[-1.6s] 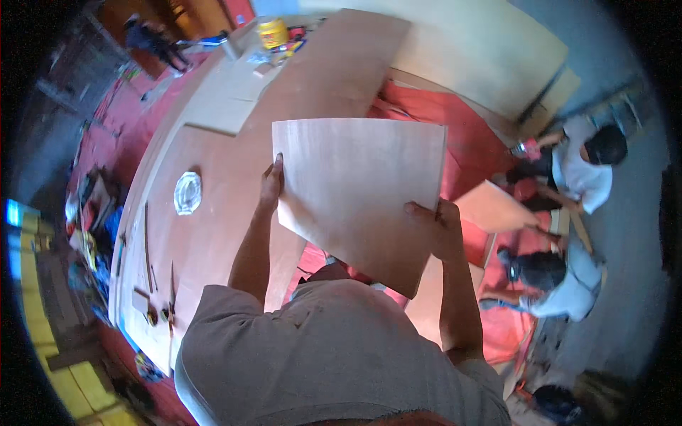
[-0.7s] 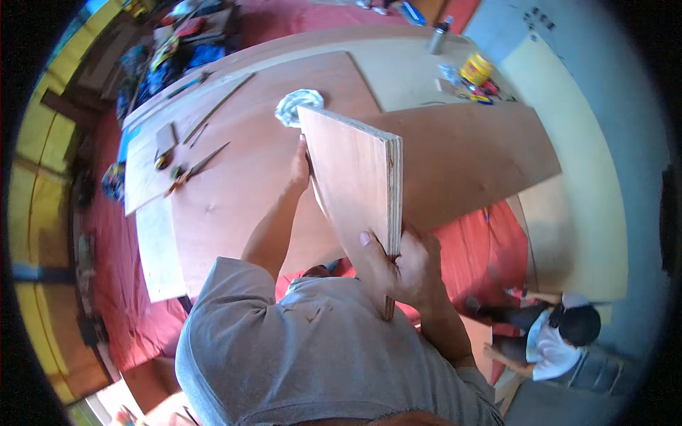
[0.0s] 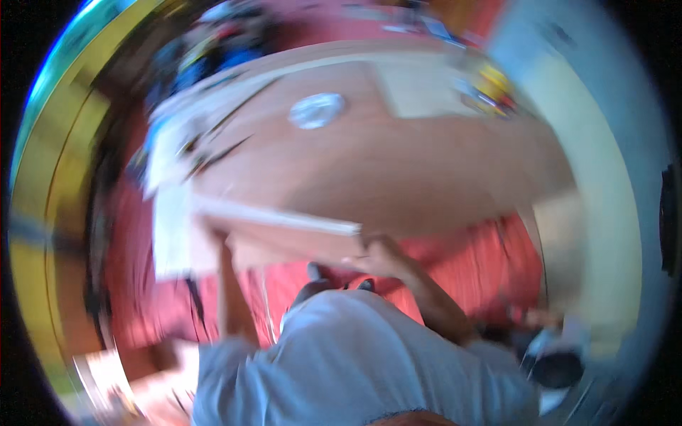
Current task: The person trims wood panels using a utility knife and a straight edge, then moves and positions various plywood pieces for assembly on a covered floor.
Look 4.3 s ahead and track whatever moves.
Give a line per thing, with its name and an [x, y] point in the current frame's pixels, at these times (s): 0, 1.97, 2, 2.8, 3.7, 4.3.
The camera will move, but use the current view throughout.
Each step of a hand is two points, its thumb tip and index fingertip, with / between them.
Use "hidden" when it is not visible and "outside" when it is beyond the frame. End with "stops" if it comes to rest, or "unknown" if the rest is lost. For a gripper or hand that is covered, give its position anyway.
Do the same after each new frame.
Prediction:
rectangular plywood panel: [282, 234] [454, 147] [454, 145] [440, 162] [433, 189] [451, 168]
wooden hand plane with blue blade: [528, 117] [528, 117] [528, 117] [523, 126] [485, 113] [373, 148]
left hand: [205, 215]/[203, 207] [384, 94]/[384, 99] [384, 93]/[383, 97] [377, 80]/[383, 101] [343, 181]/[330, 174] [349, 161]/[346, 158]
right hand: [346, 256]/[352, 247] [510, 198]/[499, 172] [513, 191]/[502, 169] [528, 123]/[526, 120] [503, 118]/[495, 115] [393, 156]/[380, 139]

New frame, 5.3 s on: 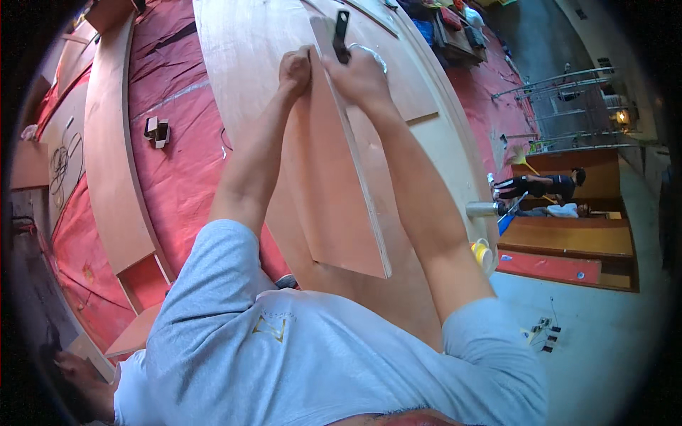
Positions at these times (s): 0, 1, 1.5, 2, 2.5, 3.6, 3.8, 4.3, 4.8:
wooden hand plane with blue blade: [332, 59] [401, 247] [347, 50] [336, 38] [335, 46] [342, 51] [350, 57] [401, 240] [423, 223]
left hand: [305, 43]/[311, 55] [299, 45]/[305, 58] [320, 46]/[322, 60] [322, 47]/[324, 60] [322, 47]/[323, 60] [321, 45]/[321, 56] [322, 47]/[322, 62] [309, 46]/[313, 61] [308, 42]/[310, 55]
right hand: [328, 65]/[346, 63] [394, 262]/[405, 254] [346, 54]/[368, 59] [331, 28]/[349, 40] [331, 32]/[349, 43] [343, 55]/[359, 56] [337, 55]/[353, 53] [402, 246]/[415, 246] [427, 215]/[412, 219]

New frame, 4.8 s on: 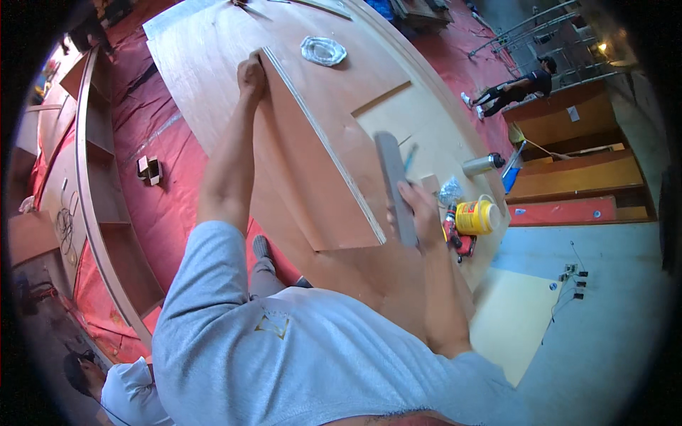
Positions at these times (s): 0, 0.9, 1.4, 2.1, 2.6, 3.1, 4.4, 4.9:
rectangular plywood panel: [311, 165] [317, 167] [307, 174] [321, 164] [330, 165] [320, 166] [283, 133] [278, 132]
wooden hand plane with blue blade: [396, 187] [294, 71] [379, 241] [291, 53] [294, 58] [408, 237] [370, 51] [364, 50]
left hand: [255, 50]/[262, 61] [254, 51]/[263, 64] [242, 55]/[253, 64] [260, 52]/[267, 61] [264, 51]/[270, 64] [259, 51]/[267, 61] [249, 53]/[266, 56] [249, 55]/[265, 59]
right hand: [404, 179]/[392, 188] [288, 64]/[291, 77] [382, 249]/[391, 251] [291, 47]/[293, 62] [289, 54]/[295, 68] [406, 234]/[408, 231] [317, 53]/[333, 63] [324, 53]/[334, 58]

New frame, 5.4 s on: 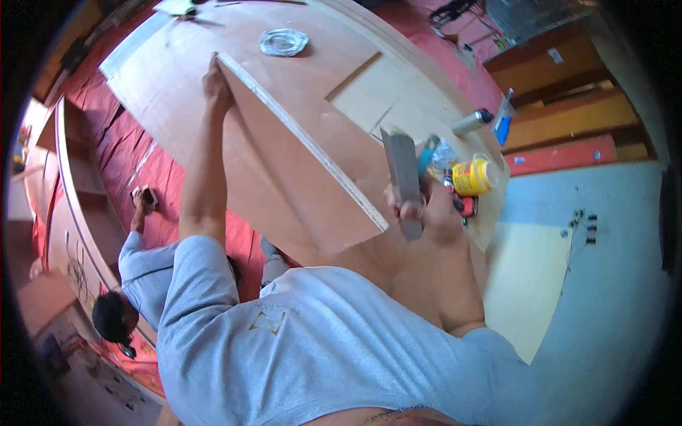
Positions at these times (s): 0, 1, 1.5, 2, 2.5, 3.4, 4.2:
rectangular plywood panel: [298, 165] [313, 159] [321, 147] stops
wooden hand plane with blue blade: [404, 179] [392, 94] [266, 53] [279, 55] [359, 139] [360, 132] [336, 107]
left hand: [214, 52]/[225, 60] [224, 58]/[235, 73] [244, 52]/[255, 64] [248, 57]/[256, 68] stops
right hand: [403, 192]/[392, 170] [388, 76]/[383, 85] [251, 48]/[272, 48] [262, 56]/[286, 51] [340, 124]/[359, 128] [343, 121]/[363, 125] [316, 97]/[337, 99]

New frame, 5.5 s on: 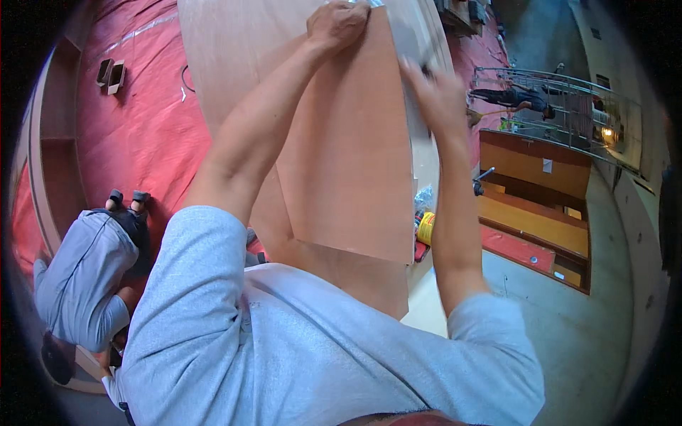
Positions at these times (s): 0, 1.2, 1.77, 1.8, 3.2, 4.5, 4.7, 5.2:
rectangular plywood panel: [350, 149] [340, 163] [352, 143] [353, 143] [485, 100] [479, 120] [479, 130] [361, 128]
wooden hand plane with blue blade: [411, 72] [404, 219] [428, 245] [434, 245] [539, 109] [531, 96] [533, 102] [438, 226]
left hand: [358, 3]/[354, 21] outside/[337, 8] outside outside unknown
right hand: [402, 55]/[417, 67] [403, 230]/[418, 233] [428, 248]/[429, 235] [434, 244]/[434, 231] [526, 98]/[514, 73] [529, 89]/[501, 62] [533, 94]/[504, 65] [460, 225]/[442, 197]

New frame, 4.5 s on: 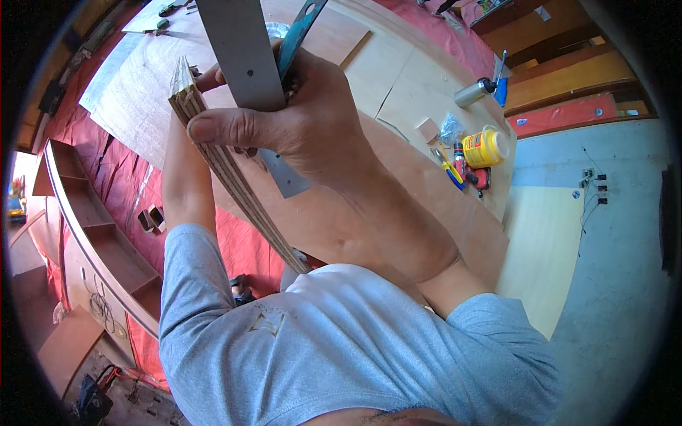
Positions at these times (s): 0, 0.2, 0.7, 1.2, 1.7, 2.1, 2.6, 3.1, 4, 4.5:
rectangular plywood panel: [218, 160] [222, 164] [310, 139] [319, 166] [334, 183] [333, 180] [330, 183] [333, 182] stops
wooden hand plane with blue blade: [250, 69] [256, 69] [418, 166] [443, 140] [289, 70] [306, 66] [328, 85] [365, 118] [343, 86] [375, 132]
right hand: [189, 134]/[222, 84] [192, 134]/[222, 85] [429, 152]/[409, 137] [432, 125]/[424, 125] [267, 58]/[296, 52] [291, 58]/[312, 63] [313, 73]/[327, 78] [343, 96]/[353, 102] [327, 71]/[330, 80] [360, 118]/[370, 121]

